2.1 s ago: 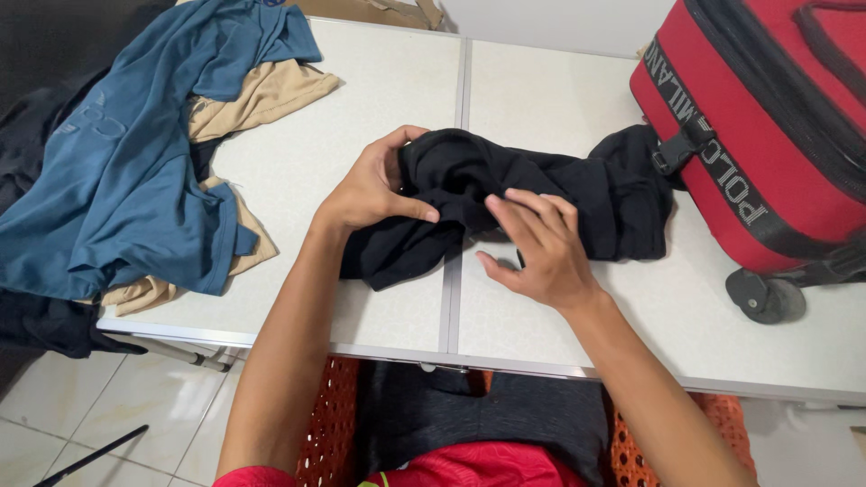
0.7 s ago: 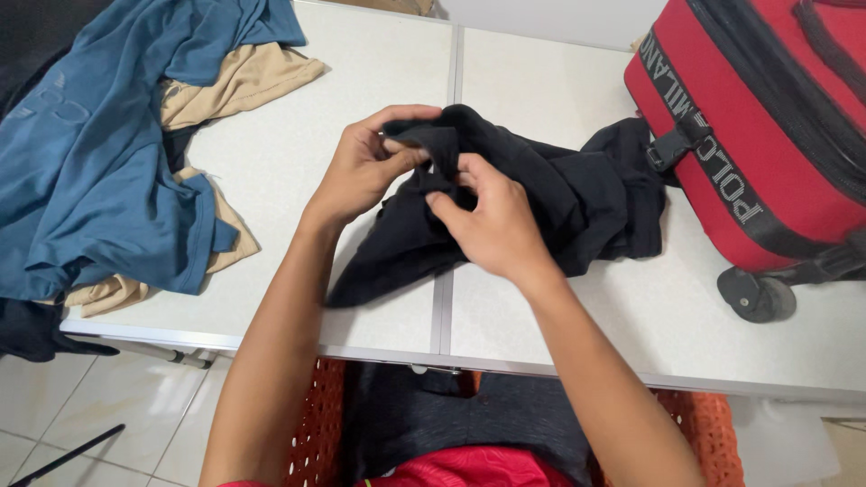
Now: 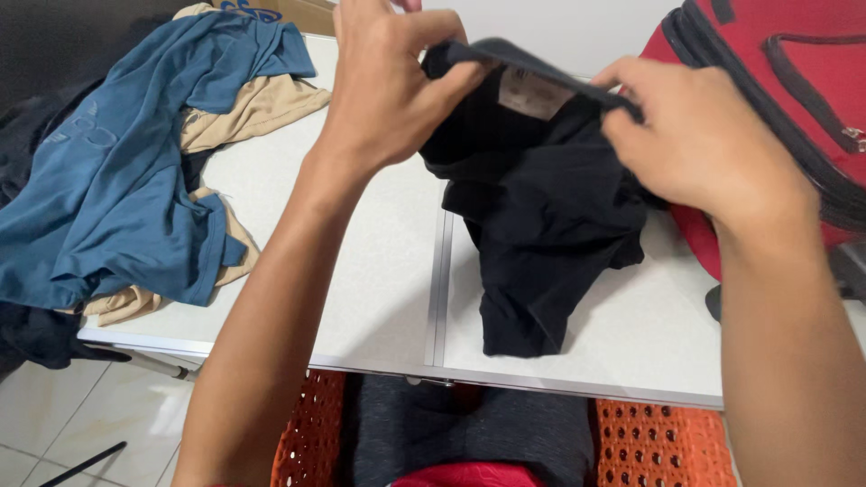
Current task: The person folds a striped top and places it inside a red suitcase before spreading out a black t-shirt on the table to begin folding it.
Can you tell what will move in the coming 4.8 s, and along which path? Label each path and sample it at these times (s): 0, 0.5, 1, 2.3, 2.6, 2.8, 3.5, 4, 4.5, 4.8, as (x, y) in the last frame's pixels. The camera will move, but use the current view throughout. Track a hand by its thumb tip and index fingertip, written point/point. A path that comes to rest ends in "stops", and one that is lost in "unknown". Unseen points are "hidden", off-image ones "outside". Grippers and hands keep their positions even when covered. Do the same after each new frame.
black t-shirt: (534, 189) (560, 224) (586, 226) (495, 141) (554, 103) (536, 226) (533, 238) (488, 251) (514, 211) (532, 183)
left hand: (486, 69)/(445, 64) (451, 178)/(460, 109) (473, 244)/(496, 166) (374, 24)/outside (463, 149)/(454, 47) (382, 204)/(376, 160) (431, 241)/(419, 190) (391, 304)/(417, 244) unknown
right hand: (613, 122)/(595, 87) (620, 220)/(616, 141) (648, 139)/(662, 108) unknown

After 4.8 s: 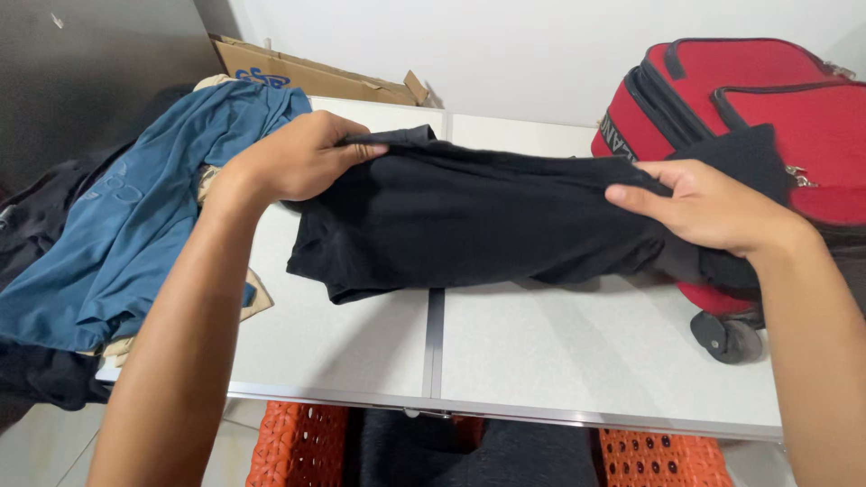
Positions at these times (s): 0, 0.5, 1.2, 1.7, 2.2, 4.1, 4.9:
black t-shirt: (501, 216) (488, 244) (472, 279) (469, 202) (454, 219) (449, 170) (455, 256)
left hand: (382, 144)/(366, 140) (529, 259)/(476, 222) (490, 179)/(479, 148) (298, 109)/(283, 32) (295, 118)/(298, 102) (307, 121)/(283, 85) (370, 227)/(379, 195)
right hand: (609, 197)/(613, 178) (528, 222)/(524, 240) (492, 307)/(482, 259) (586, 145)/(596, 80) (572, 185)/(587, 147) (669, 83)/(679, 58) (564, 263)/(568, 225)

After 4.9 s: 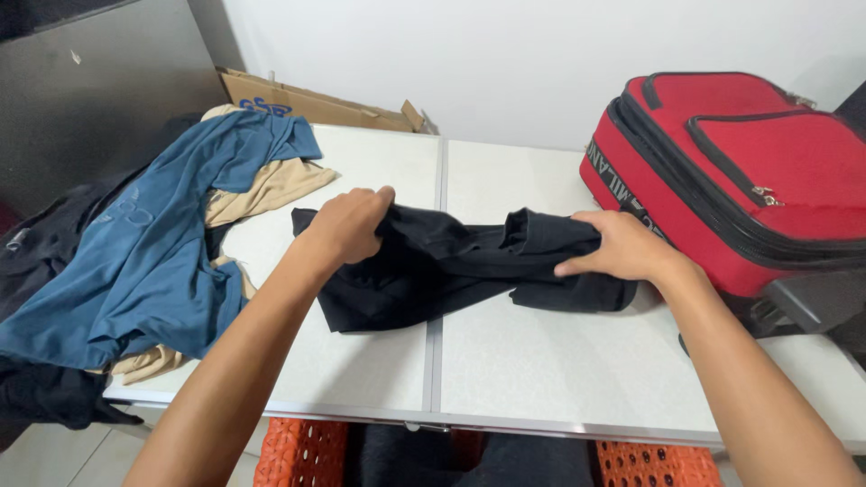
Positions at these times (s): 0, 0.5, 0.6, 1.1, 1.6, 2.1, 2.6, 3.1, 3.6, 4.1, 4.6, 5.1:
black t-shirt: (453, 264) (451, 178) (421, 202) (445, 323) (457, 343) (449, 325) (453, 298) (458, 268) (463, 244) (453, 237) (446, 234) (452, 226)
left hand: (371, 235)/(380, 203) (270, 136)/(310, 112) (226, 120)/(248, 93) (360, 194)/(342, 169) (383, 221)/(360, 240) (406, 230)/(386, 207) (420, 205)/(398, 169) (424, 182)/(398, 148) (419, 164)/(401, 135) (331, 191)/(306, 184) (319, 136)/(302, 109) (408, 192)/(389, 153)
right hand: (560, 271)/(563, 235) (685, 109)/(672, 62) (701, 91)/(691, 43) (554, 215)/(550, 202) (560, 235)/(581, 253) (514, 232)/(527, 211) (496, 206)/(514, 176) (497, 174)/(508, 147) (495, 148)/(505, 121) (469, 179)/(483, 152) (468, 181)/(485, 145) (439, 286)/(435, 236)

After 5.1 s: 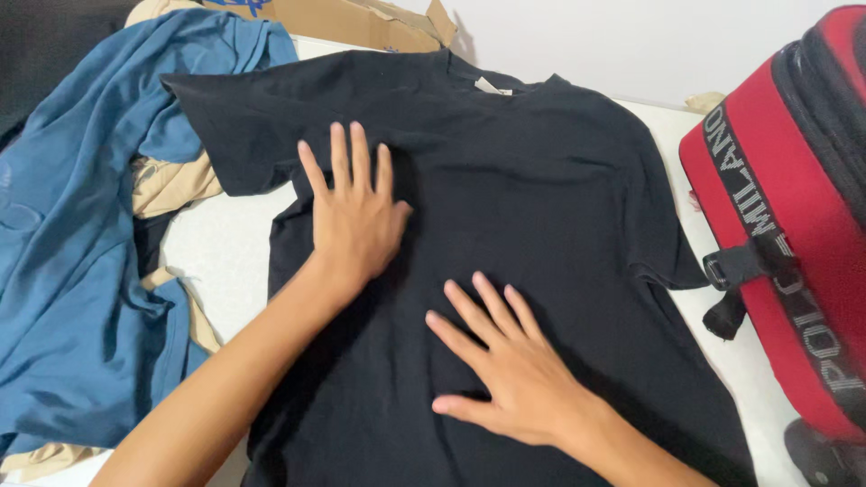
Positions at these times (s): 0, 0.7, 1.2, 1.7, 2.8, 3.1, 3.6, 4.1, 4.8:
black t-shirt: (467, 284) (441, 290) (428, 275) (432, 278) (430, 280) (428, 280) (437, 272) (440, 269) (432, 269)
left hand: (405, 210)/(379, 148) (385, 345)/(356, 257) (528, 350)/(540, 281) (530, 358)/(544, 289) (525, 357)/(537, 291) (525, 356)/(538, 291) (519, 348)/(545, 281) (416, 152)/(391, 108) (410, 135)/(391, 84)
right hand: (441, 394)/(441, 307) (559, 305)/(590, 250) (533, 152)/(563, 122) (557, 140)/(560, 113) (589, 190)/(629, 169) (589, 184)/(623, 145) (554, 200)/(580, 161) (555, 153)/(578, 122) (537, 161)/(577, 126)

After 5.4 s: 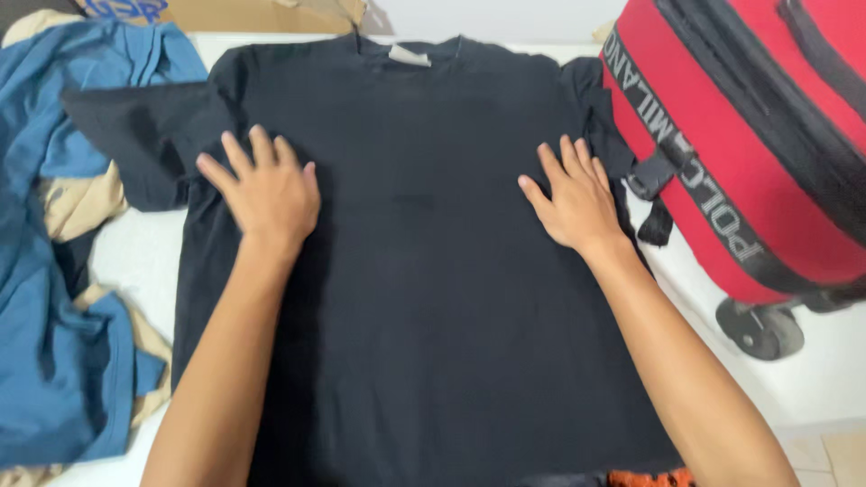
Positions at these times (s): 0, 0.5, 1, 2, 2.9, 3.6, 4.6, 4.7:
black t-shirt: (413, 237) (428, 256) (444, 288) (431, 276) (426, 279) (428, 288) stops
left hand: (313, 167)/(276, 135) (436, 337)/(399, 275) (347, 400)/(305, 341) outside outside outside outside/(292, 407) outside/(262, 420)
right hand: (525, 185)/(541, 143) (466, 355)/(474, 272) (582, 360)/(606, 297) (581, 410)/(594, 337) (584, 409)/(599, 337) (585, 409)/(600, 337) (596, 478)/(609, 373) (615, 482)/(638, 368)

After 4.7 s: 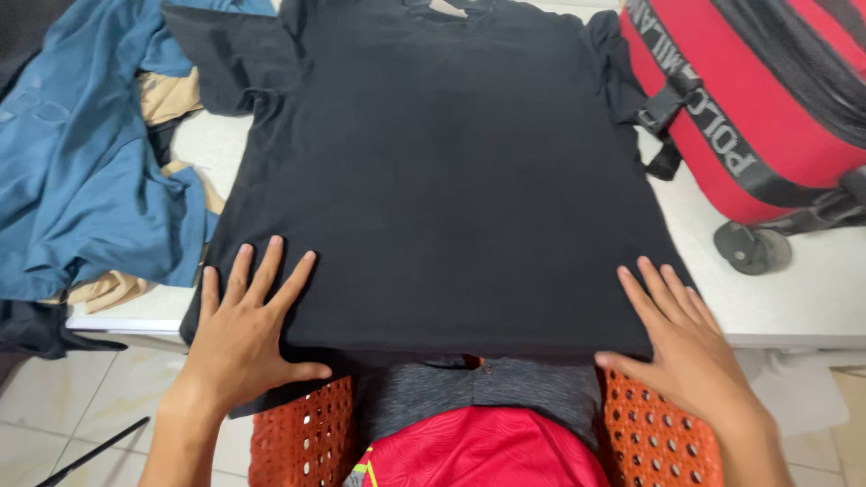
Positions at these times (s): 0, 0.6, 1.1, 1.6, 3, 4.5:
black t-shirt: (447, 173) (422, 149) (412, 140) (390, 140) (417, 163) (416, 173)
left hand: (331, 372)/(314, 247) (259, 76)/(215, 75) (270, 108)/(247, 127) (256, 99)/(221, 75) (274, 119)/(280, 111) (279, 126)/(279, 114)
right hand: (597, 362)/(626, 266) (524, 232)/(519, 171) (237, 66)/(218, 40) (244, 8)/outside (344, 6)/outside (326, 8)/(339, 3)

